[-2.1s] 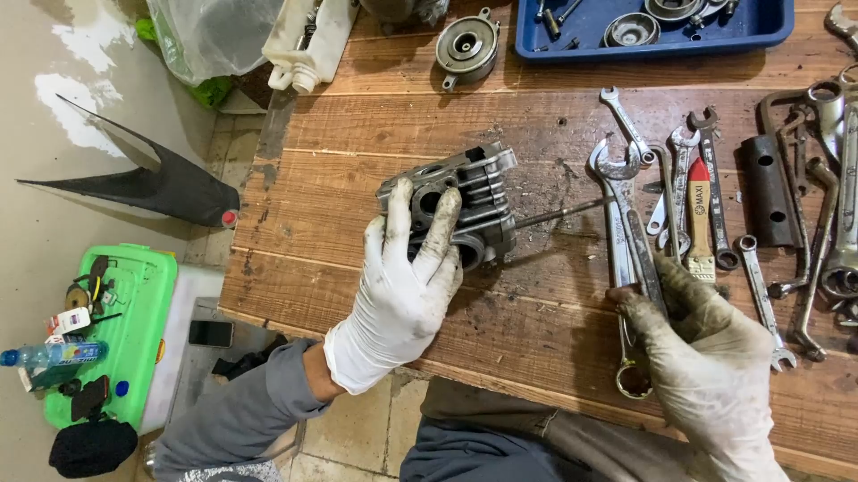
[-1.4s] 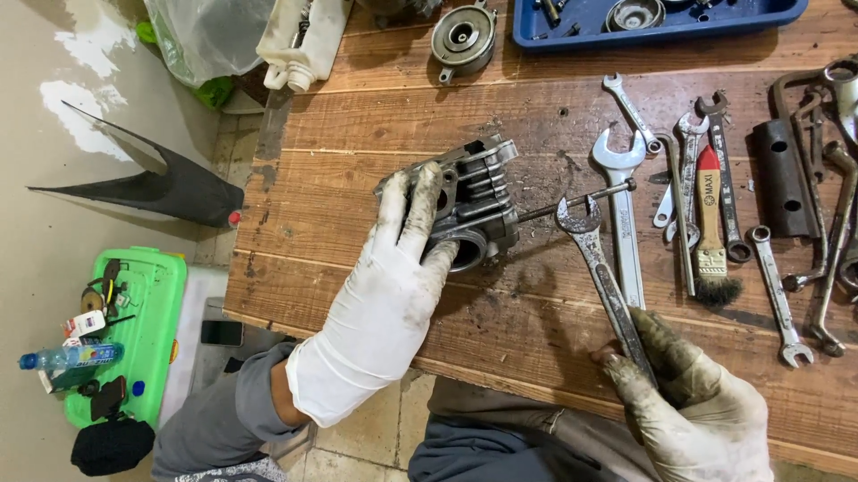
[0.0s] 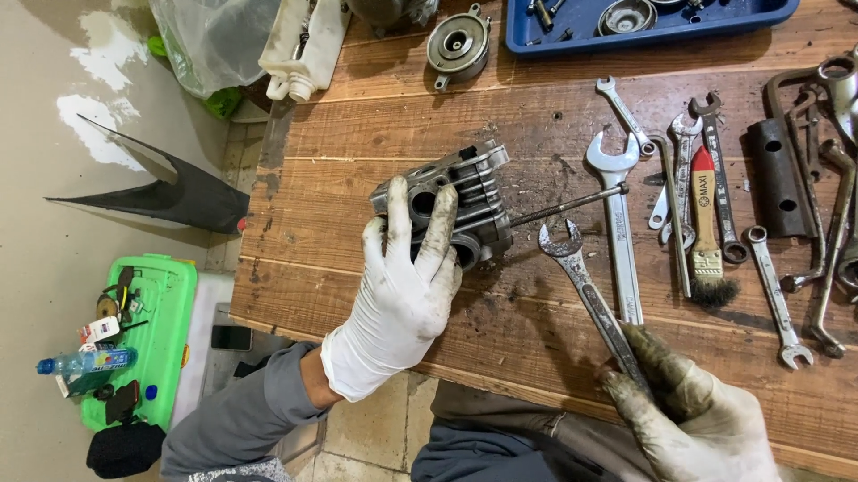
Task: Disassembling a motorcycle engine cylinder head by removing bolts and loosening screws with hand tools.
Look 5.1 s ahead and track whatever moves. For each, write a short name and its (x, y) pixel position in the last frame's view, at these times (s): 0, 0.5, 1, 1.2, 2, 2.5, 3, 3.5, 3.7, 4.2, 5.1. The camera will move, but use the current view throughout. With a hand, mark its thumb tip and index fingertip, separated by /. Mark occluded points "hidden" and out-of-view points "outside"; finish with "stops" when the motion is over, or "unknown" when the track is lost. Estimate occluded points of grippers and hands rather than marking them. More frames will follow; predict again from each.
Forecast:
dark worn combination wrench: (601, 316) (562, 319) (554, 291) (565, 275) (565, 275) (565, 275) (550, 292) (559, 304) stops
long steel bolt: (568, 205) (560, 193) (563, 183) (559, 188) (559, 188) (559, 188) (559, 188) (559, 188) (557, 192) (561, 196) (560, 202)
left hand: (450, 251)/(444, 250) (458, 242)/(445, 253) (444, 262)/(444, 251) (432, 255)/(440, 256) (436, 262)/(442, 247) (446, 264)/(436, 258) (450, 257)/(430, 260) (445, 256)/(428, 265) (435, 251)/(426, 265) (458, 250)/(436, 253) (454, 247)/(431, 258)
right hand: (610, 376)/(629, 334) (571, 376)/(597, 292) (548, 355)/(557, 285) (484, 345)/(486, 289) (470, 361)/(475, 285) (503, 362)/(491, 300) (551, 382)/(553, 308) (595, 244)/(631, 180) (604, 169)/(602, 148) (606, 187)/(600, 154) (610, 183)/(603, 166)

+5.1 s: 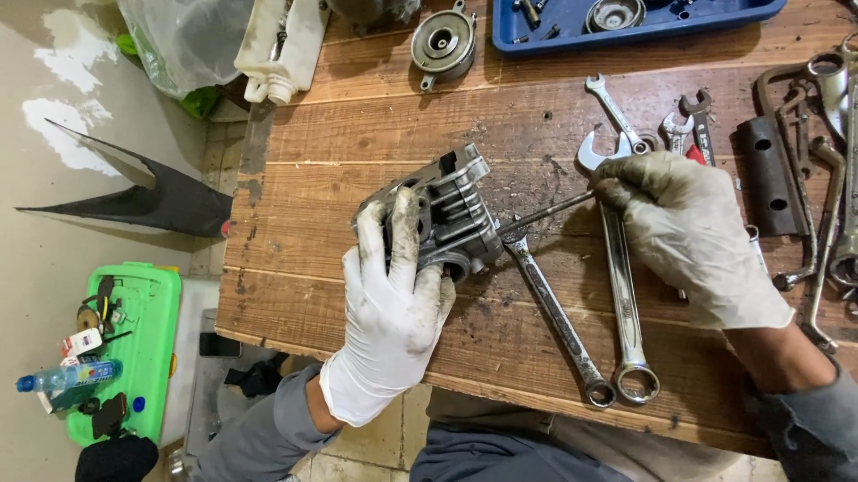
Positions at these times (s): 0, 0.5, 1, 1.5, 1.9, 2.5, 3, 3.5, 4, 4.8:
L-shaped metal rod tool: (668, 216) (668, 216) (668, 216) (668, 216) (673, 207) (759, 217) (649, 286) (517, 314) (493, 334) (503, 341)
long steel bolt: (552, 210) (553, 193) stops
left hand: (446, 261)/(422, 272) (447, 266)/(422, 277) (439, 271)/(429, 268) (449, 273)/(440, 267) (444, 269)/(431, 268) (445, 264)/(430, 262) (431, 260)/(431, 258) (429, 261)/(426, 258) (429, 257)/(426, 254) (427, 253)/(427, 237)
right hand: (603, 189)/(595, 172) (660, 229)/(677, 173) (724, 318)/(722, 344) (666, 290)/(698, 248) (678, 257)/(706, 239) (700, 304)/(699, 239) (561, 291)/(564, 253) (472, 297)/(476, 248) (472, 325)/(467, 292) (479, 321)/(462, 278)

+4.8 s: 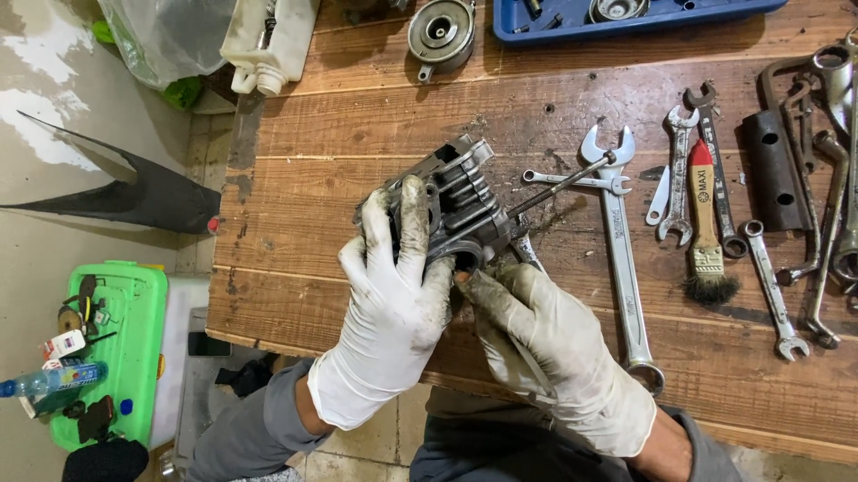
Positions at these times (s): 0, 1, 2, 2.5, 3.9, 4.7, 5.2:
L-shaped metal rod tool: (517, 344) (519, 332) (516, 333) (501, 314) (579, 317) (518, 310) (575, 346)
left hand: (434, 253)/(433, 236) (441, 252)/(435, 246) (455, 250)/(435, 252) (435, 253)/(431, 262) (444, 260)/(445, 256) (451, 265)/(447, 255) (458, 265)/(447, 264)
right hand: (486, 321)/(470, 277) (481, 309)/(473, 271) (485, 299)/(470, 268) (483, 292)/(468, 258) (520, 290)/(543, 269) (487, 304)/(489, 269) (511, 315)/(551, 280)

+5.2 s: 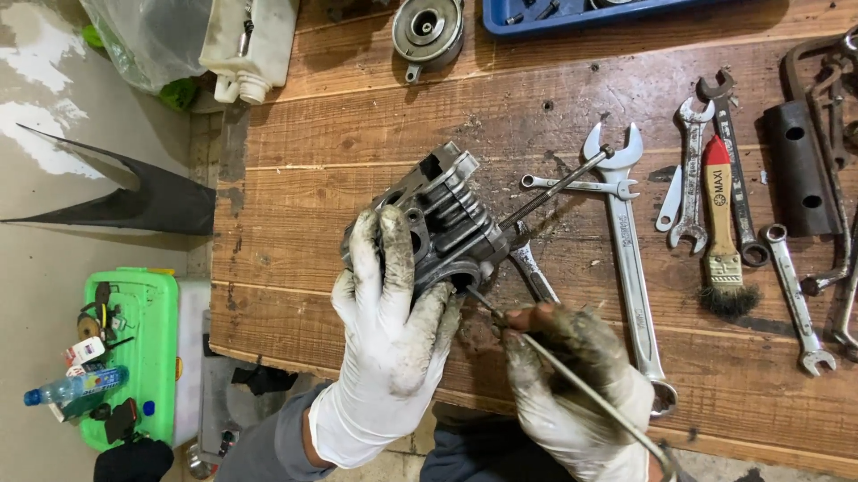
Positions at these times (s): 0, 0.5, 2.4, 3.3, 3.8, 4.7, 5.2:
finned metal cylinder head: (429, 225) (427, 225) (428, 227) (422, 229) (418, 232) (413, 237) (412, 239)
dark worn combination wrench: (540, 287) (540, 287) (540, 287) (750, 174) (697, 186) (644, 210) (636, 230)
L-shaped metal rod tool: (576, 383) (507, 378) (713, 325) stops
left hand: (450, 294)/(437, 294) (444, 297)/(441, 286) (459, 302)/(444, 295) (452, 304)/(440, 303) (447, 307)/(431, 308) (441, 311)/(424, 312) (443, 313)/(421, 304)
right hand: (509, 343)/(550, 307) (474, 337)/(476, 283) (614, 356)/(645, 281) (726, 219)/(719, 171) (686, 210)/(657, 184) (656, 221)/(647, 188) (658, 257)/(645, 215)

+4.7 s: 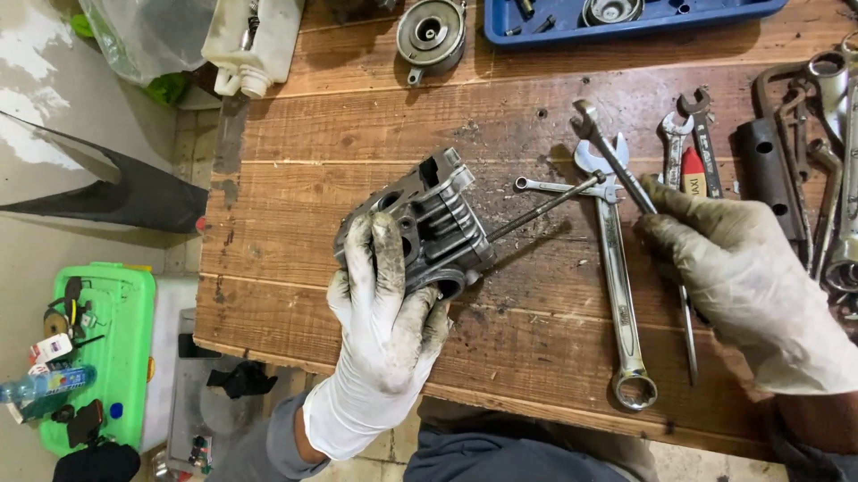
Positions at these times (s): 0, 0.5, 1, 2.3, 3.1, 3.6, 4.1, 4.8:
dark worn combination wrench: (639, 197) (630, 217) (644, 222) (627, 220) (645, 209) (626, 225) stops
left hand: (440, 299)/(424, 299) (444, 298)/(422, 290) (443, 289)/(423, 287) (445, 297)/(418, 273) (437, 297)/(420, 304) stops
right hand: (643, 219)/(635, 190) (644, 253)/(632, 216) (653, 254)/(635, 220) (635, 254)/(633, 216) (636, 253)/(631, 218) (624, 256)/(618, 222) (624, 257)/(617, 219) (623, 263)/(617, 226)

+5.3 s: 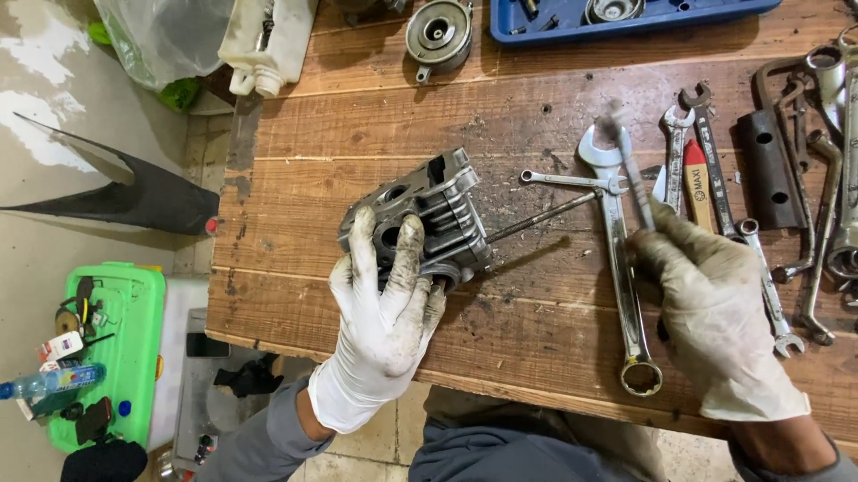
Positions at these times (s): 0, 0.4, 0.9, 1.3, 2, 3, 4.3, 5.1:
finned metal cylinder head: (416, 221) (416, 223) (416, 222) (416, 226) (415, 227) (413, 227) (405, 230) (403, 237)
dark worn combination wrench: (642, 209) (613, 225) (616, 224) (613, 232) (617, 231) (616, 238) (604, 232) (611, 244)
left hand: (439, 278)/(420, 289) (441, 279)/(421, 286) (440, 276)/(422, 279) (439, 279)/(423, 278) (434, 296)/(429, 278) (419, 293)/(416, 276) (413, 297)/(408, 285) (410, 301)/(402, 290)
right hand: (621, 245)/(625, 214) (616, 252)/(607, 221) (616, 255)/(613, 227) (618, 262)/(622, 231) (619, 263)/(605, 252) (615, 257)/(614, 223) (605, 262)/(602, 232) (604, 263)/(598, 233)

